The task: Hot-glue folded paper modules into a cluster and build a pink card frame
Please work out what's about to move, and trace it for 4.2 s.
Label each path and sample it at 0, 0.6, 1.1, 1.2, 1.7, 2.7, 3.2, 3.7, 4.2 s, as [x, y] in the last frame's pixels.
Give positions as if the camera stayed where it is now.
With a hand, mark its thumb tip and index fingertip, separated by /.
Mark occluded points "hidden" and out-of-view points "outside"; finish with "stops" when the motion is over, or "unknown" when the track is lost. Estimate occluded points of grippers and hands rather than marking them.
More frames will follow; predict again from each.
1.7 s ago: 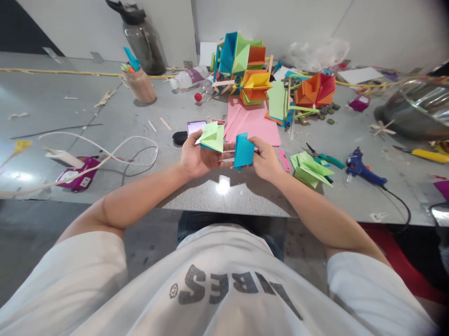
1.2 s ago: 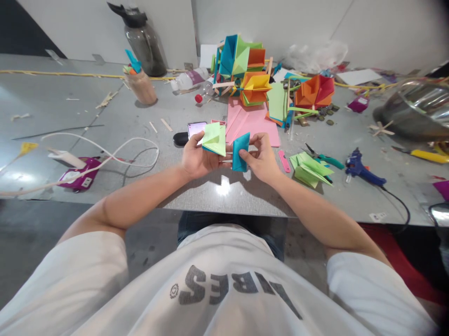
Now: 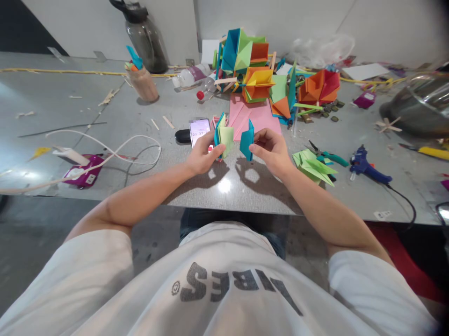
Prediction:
blue and green folded paper cluster: [224, 136] [229, 143] [231, 145] [231, 145] [232, 147] [234, 143] stops
blue folded paper module: [247, 141] [243, 143] [240, 144] [239, 144] [237, 146] hidden hidden hidden hidden
left hand: [227, 142]/[226, 147] [234, 153]/[233, 154] [239, 161]/[233, 157] [239, 163]/[234, 157] [239, 168]/[235, 160] [232, 147]/[231, 145] [229, 142]/[226, 140] [233, 144]/[220, 145] [230, 149]/[220, 145]
right hand: [246, 147]/[255, 143] [236, 164]/[249, 149] [233, 168]/[243, 150] [233, 168]/[243, 150] [232, 170]/[238, 152] [241, 151]/[258, 126] [243, 143]/[247, 149] [245, 140]/[250, 149] [249, 137]/[252, 143]

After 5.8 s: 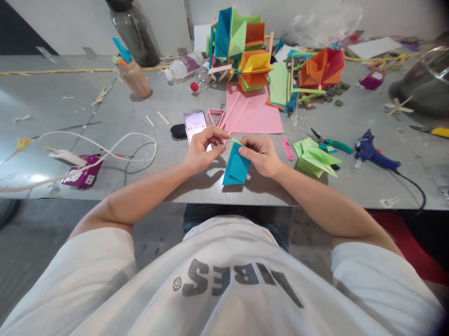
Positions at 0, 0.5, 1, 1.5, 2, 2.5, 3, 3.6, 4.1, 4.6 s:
blue and green folded paper cluster: [236, 164] [233, 168] [234, 161] [232, 146] [233, 144] [232, 148] [232, 149] [234, 149] [236, 141] [237, 137]
left hand: [232, 146]/[228, 142] [226, 150]/[224, 152] [238, 154]/[231, 145] [233, 151]/[226, 140] [228, 145]/[224, 143] [227, 148]/[223, 148] [231, 152]/[228, 150] [232, 156]/[228, 152] [233, 161]/[228, 149] [233, 160]/[226, 145]
right hand: [233, 150]/[240, 155] [229, 156]/[232, 160] [229, 151]/[234, 151] [233, 151]/[233, 148] [235, 148]/[236, 146] [231, 152]/[238, 153] [233, 146]/[240, 152] [233, 139]/[241, 144] [231, 141]/[243, 153] [231, 141]/[239, 153]

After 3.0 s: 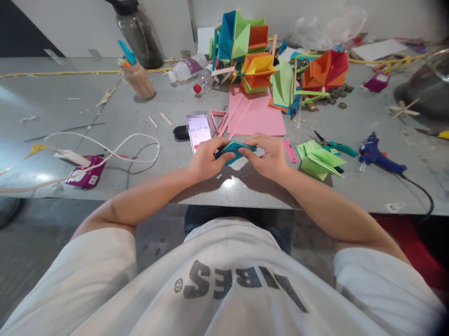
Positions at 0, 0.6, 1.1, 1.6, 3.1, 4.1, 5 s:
blue and green folded paper cluster: [235, 151] [236, 151] [239, 144] [240, 139] [226, 152] [227, 147] [225, 176]
light green folded paper module: [321, 161] [321, 161] [321, 161] [321, 161] [321, 161] [327, 156] [253, 163]
left hand: [234, 154]/[230, 153] [235, 158]/[230, 154] [235, 163]/[230, 151] [236, 162]/[228, 147] [234, 163]/[226, 146] [238, 160]/[232, 141] [238, 196]/[239, 174]
right hand: [236, 149]/[242, 154] [236, 141]/[244, 146] [234, 144]/[246, 155] [234, 144]/[242, 155] [330, 178]/[338, 169] [336, 162]/[337, 166] [250, 166]/[263, 165]

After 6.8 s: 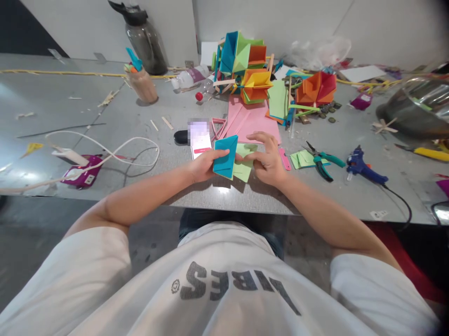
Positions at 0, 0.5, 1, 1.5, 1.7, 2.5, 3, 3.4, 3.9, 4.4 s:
blue and green folded paper cluster: [225, 157] [233, 159] [236, 173] [240, 170] [241, 169] [242, 158] [239, 156] [240, 152] [235, 153] [229, 159]
light green folded paper module: [243, 161] [243, 152] [237, 158] [241, 156] [238, 154] [231, 144] [228, 142] [230, 144] [231, 143] [243, 147]
left hand: [232, 149]/[237, 157] [241, 173]/[247, 162] [238, 179]/[243, 168] [236, 198]/[246, 175] [237, 193]/[244, 168] [236, 177]/[240, 159] [234, 158]/[236, 160] [234, 160]/[241, 163] [238, 174]/[242, 162] [231, 165]/[239, 159]
right hand: [250, 158]/[243, 160] [240, 162]/[249, 147] [245, 188]/[246, 168] [244, 169]/[245, 165] [247, 167]/[245, 161] [257, 163]/[261, 149] [251, 159]/[256, 160] [247, 156]/[252, 159] [238, 171]/[239, 149] [243, 171]/[236, 157]

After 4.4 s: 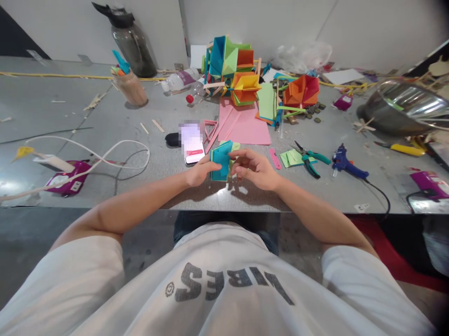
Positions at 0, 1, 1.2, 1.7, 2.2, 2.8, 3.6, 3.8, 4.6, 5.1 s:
blue and green folded paper cluster: [221, 161] [225, 155] [223, 154] [222, 151] [222, 153] [222, 154] [213, 147] [213, 146] [218, 153] [211, 145]
light green folded paper module: [234, 148] [236, 158] [234, 157] [231, 142] [229, 142] [230, 143] [225, 139] [224, 137] [228, 141] [225, 137]
blue hot glue gun: [345, 162] [384, 128] [331, 118] [261, 150] [259, 155] [256, 159] [251, 165] [250, 167] [257, 160] [253, 163]
left hand: [224, 166]/[232, 161] [221, 151]/[234, 156] [217, 150]/[233, 153] [214, 147]/[232, 154] [218, 154]/[231, 155] [220, 155]/[231, 159] [212, 144]/[226, 142] [209, 142]/[223, 141] [213, 153]/[229, 145] [206, 141]/[221, 138]
right hand: [234, 172]/[228, 158] [369, 125]/[374, 136] [315, 128]/[309, 131] [261, 161]/[251, 158] [259, 165]/[250, 165] [252, 169]/[253, 170] [247, 176]/[252, 177] [251, 181]/[246, 178] [254, 169]/[253, 171] [248, 174]/[251, 175]

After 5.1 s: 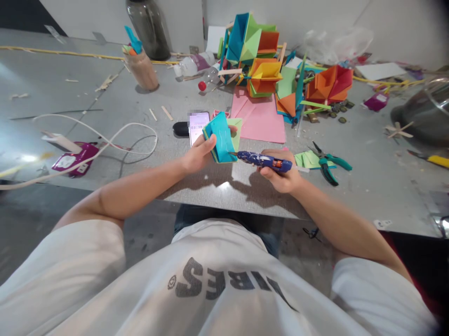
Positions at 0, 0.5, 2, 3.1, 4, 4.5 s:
blue and green folded paper cluster: [220, 138] [228, 149] [230, 153] [222, 140] [222, 138] [217, 134]
light green folded paper module: [236, 130] [242, 135] [245, 139] [239, 136] [236, 134] [233, 131]
blue hot glue gun: [265, 162] [284, 152] hidden [272, 162] [262, 169] [267, 162]
left hand: [215, 132]/[232, 131] [222, 152]/[239, 146] [225, 155]/[238, 158] [211, 128]/[230, 123] [211, 122]/[231, 122] [204, 115]/[227, 115]
right hand: [258, 173]/[260, 174] [285, 164]/[268, 164] unknown

